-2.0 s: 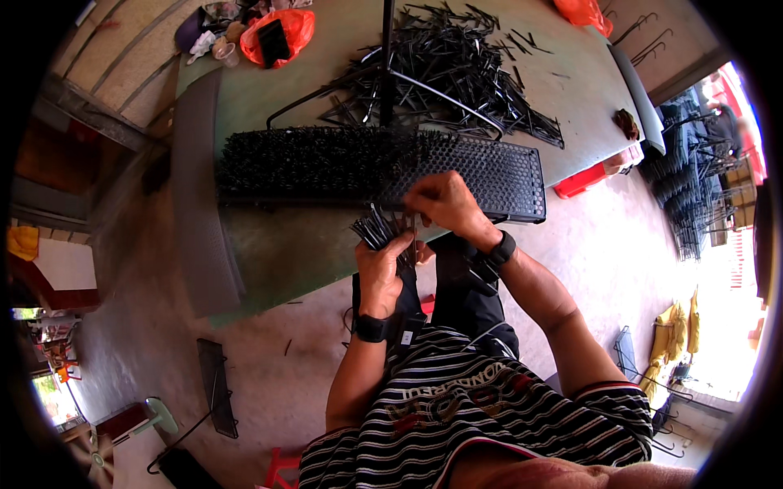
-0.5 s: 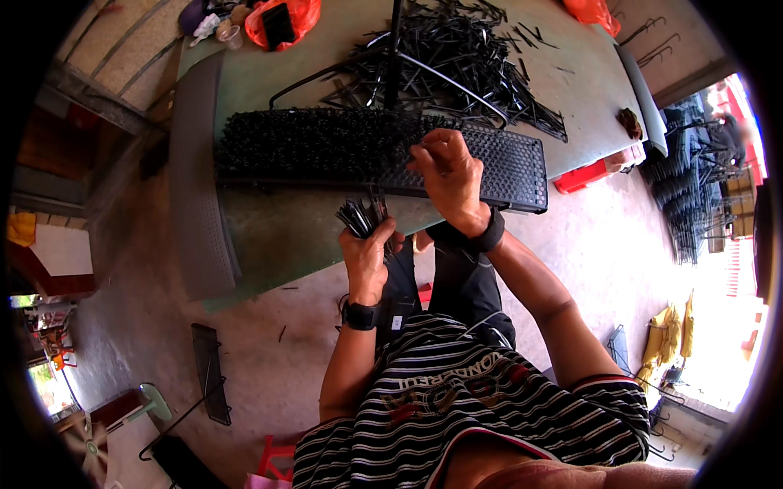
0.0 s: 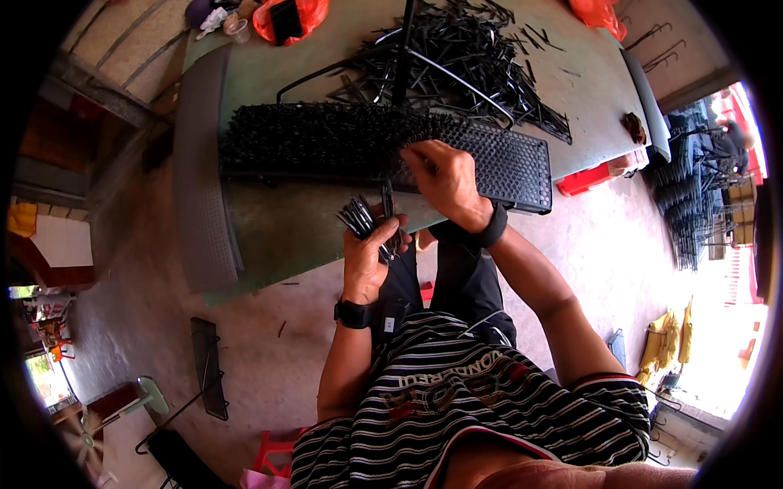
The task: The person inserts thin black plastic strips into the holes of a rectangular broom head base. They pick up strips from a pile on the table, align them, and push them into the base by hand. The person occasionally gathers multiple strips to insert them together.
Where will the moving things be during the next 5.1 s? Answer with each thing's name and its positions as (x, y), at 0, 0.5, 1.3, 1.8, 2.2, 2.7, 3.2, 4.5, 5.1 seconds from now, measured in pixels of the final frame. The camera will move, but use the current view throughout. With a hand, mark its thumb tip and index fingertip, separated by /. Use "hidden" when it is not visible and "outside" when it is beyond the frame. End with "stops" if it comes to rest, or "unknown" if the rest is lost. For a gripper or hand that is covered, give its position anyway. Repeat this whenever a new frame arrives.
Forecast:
bundle of thin black plastic strips: (367, 224) (378, 215) (368, 222) (385, 214) (380, 214) (395, 212) (384, 214) (394, 212) (385, 215)
left hand: (394, 220)/(392, 207) (403, 209)/(400, 202) (393, 219)/(386, 210) (410, 213)/(402, 202) (406, 212)/(400, 203) (424, 211)/(419, 201) (416, 213)/(406, 201) (416, 213)/(411, 201) (408, 214)/(402, 204)
right hand: (407, 154)/(413, 150) (419, 178)/(420, 188) (399, 169)/(405, 160) (446, 133)/(453, 121) (428, 139)/(431, 135) (427, 188)/(429, 187) (435, 193)/(431, 184) (440, 150)/(443, 143) (424, 148)/(427, 143)

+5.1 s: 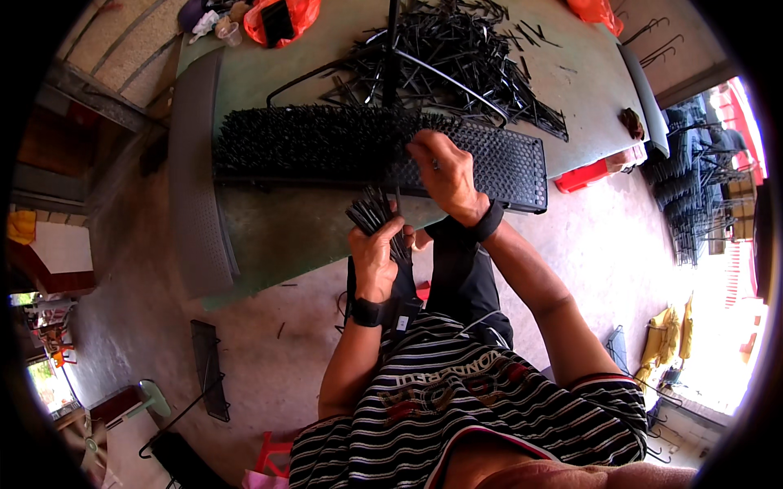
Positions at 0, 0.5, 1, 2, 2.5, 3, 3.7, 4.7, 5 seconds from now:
bundle of thin black plastic strips: (378, 218) (384, 218) (376, 218) (377, 219) (382, 218) (385, 213) (385, 217) (390, 215) (412, 204)
left hand: (401, 217)/(394, 206) (413, 216)/(404, 202) (398, 218)/(395, 211) (399, 218)/(393, 206) (404, 219)/(405, 204) (407, 206)/(411, 205) (415, 214)/(410, 208) (424, 219)/(416, 207) (436, 205)/(431, 191)
right hand: (415, 149)/(419, 145) (419, 168)/(420, 162) (412, 153)/(418, 137) (414, 155)/(420, 146) (404, 199)/(404, 190) (445, 190)/(442, 175) (424, 188)/(425, 186) (424, 178)/(426, 174) (471, 119)/(481, 112)

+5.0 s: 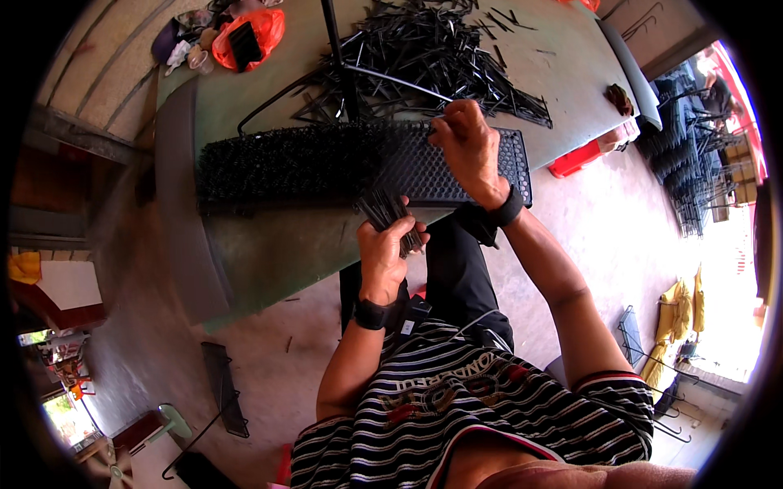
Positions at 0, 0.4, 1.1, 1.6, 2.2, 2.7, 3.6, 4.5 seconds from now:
left hand: (413, 215)/(407, 201) (410, 207)/(406, 201) (412, 205)/(407, 201) (404, 195)/(404, 189) (413, 210)/(410, 203) (410, 210)/(410, 206) (413, 212)/(408, 201) (409, 207)/(405, 196)
right hand: (438, 123)/(448, 113) (425, 120)/(432, 112) (409, 179)/(413, 179) (427, 225)/(420, 216) (450, 120)/(453, 103) (427, 128)/(426, 120) (422, 121)/(425, 113) (410, 175)/(415, 182)

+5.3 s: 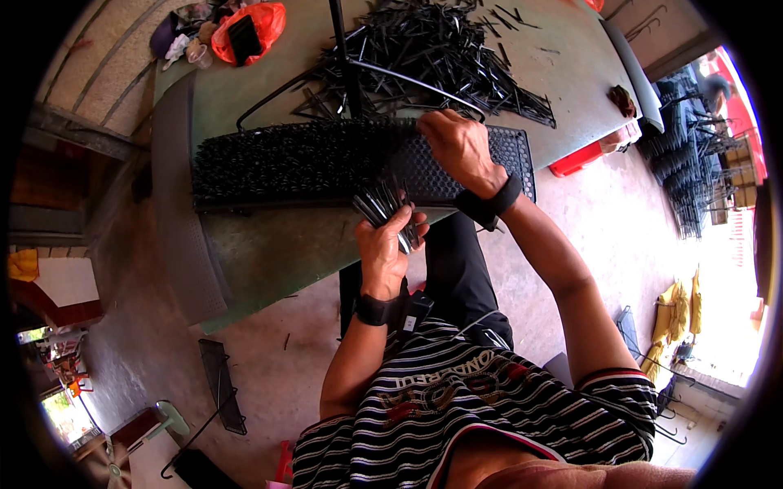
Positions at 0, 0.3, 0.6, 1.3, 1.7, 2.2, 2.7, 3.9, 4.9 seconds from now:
bundle of thin black plastic strips: (385, 210) (391, 207) (391, 211) (384, 211) (405, 211) (403, 211) (403, 211) (405, 211) (394, 211)
left hand: (408, 203)/(404, 196) (414, 204)/(409, 196) (411, 206)/(407, 197) (405, 203)/(401, 195) (427, 209)/(425, 197) (424, 211)/(420, 200) (427, 208)/(426, 203) (429, 214)/(426, 212) (412, 206)/(412, 203)
right hand: (424, 126)/(429, 121) (430, 164)/(432, 165) (461, 115)/(463, 106) (443, 178)/(431, 166) (460, 175)/(459, 157) (453, 110)/(465, 106) (419, 176)/(426, 180) (442, 183)/(444, 192) (460, 129)/(457, 124)

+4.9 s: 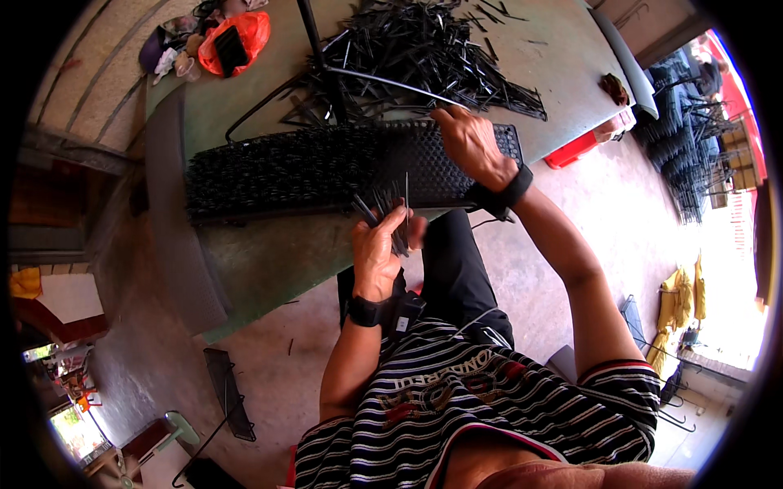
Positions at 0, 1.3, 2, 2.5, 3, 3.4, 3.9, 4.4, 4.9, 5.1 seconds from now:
right hand: (448, 128)/(444, 123) (429, 131)/(431, 121) (444, 120)/(448, 106) (431, 124)/(433, 115) (433, 134)/(432, 127) (432, 118)/(435, 111) (404, 175)/(409, 176) (426, 120)/(428, 111) (395, 190)/(393, 184) (414, 141)/(412, 139)

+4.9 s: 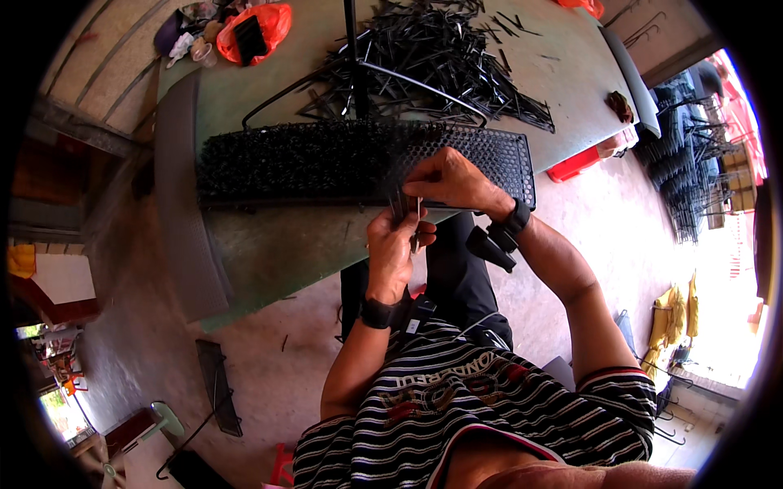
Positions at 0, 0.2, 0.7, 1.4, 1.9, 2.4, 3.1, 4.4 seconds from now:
bundle of thin black plastic strips: (401, 209) (405, 213) (398, 214) (418, 202) (406, 223) (407, 212) (401, 214) hidden
left hand: (415, 211)/(419, 201) (421, 216)/(423, 207) (408, 214)/(416, 207) (390, 213)/(416, 214) (409, 209)/(414, 208) (407, 218)/(412, 214) (405, 217)/(407, 209) (419, 215)/(430, 210)
right hand: (411, 187)/(409, 182) (433, 141)/(431, 139) (427, 130)/(428, 120) (441, 216)/(446, 210) (422, 209)/(429, 209) (440, 133)/(445, 120) (418, 141)/(419, 140) (420, 207)/(415, 200)

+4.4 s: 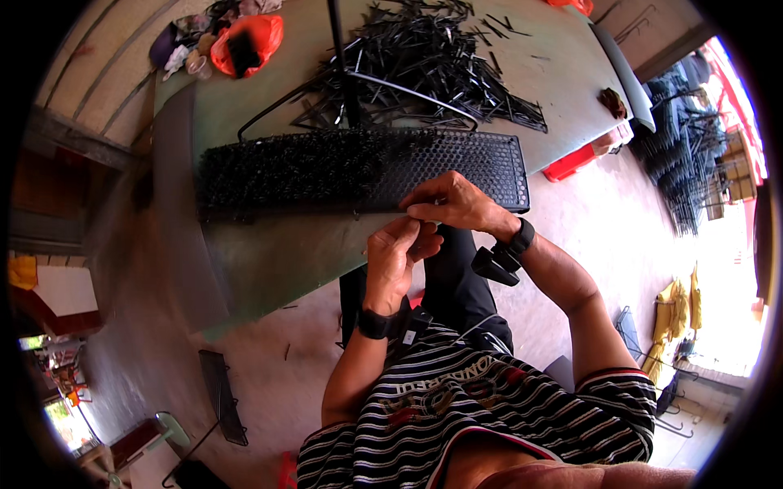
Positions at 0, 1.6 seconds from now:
left hand: (413, 221)/(424, 215) (423, 164)/(425, 158)
right hand: (413, 213)/(409, 206) (484, 119)/(484, 112)

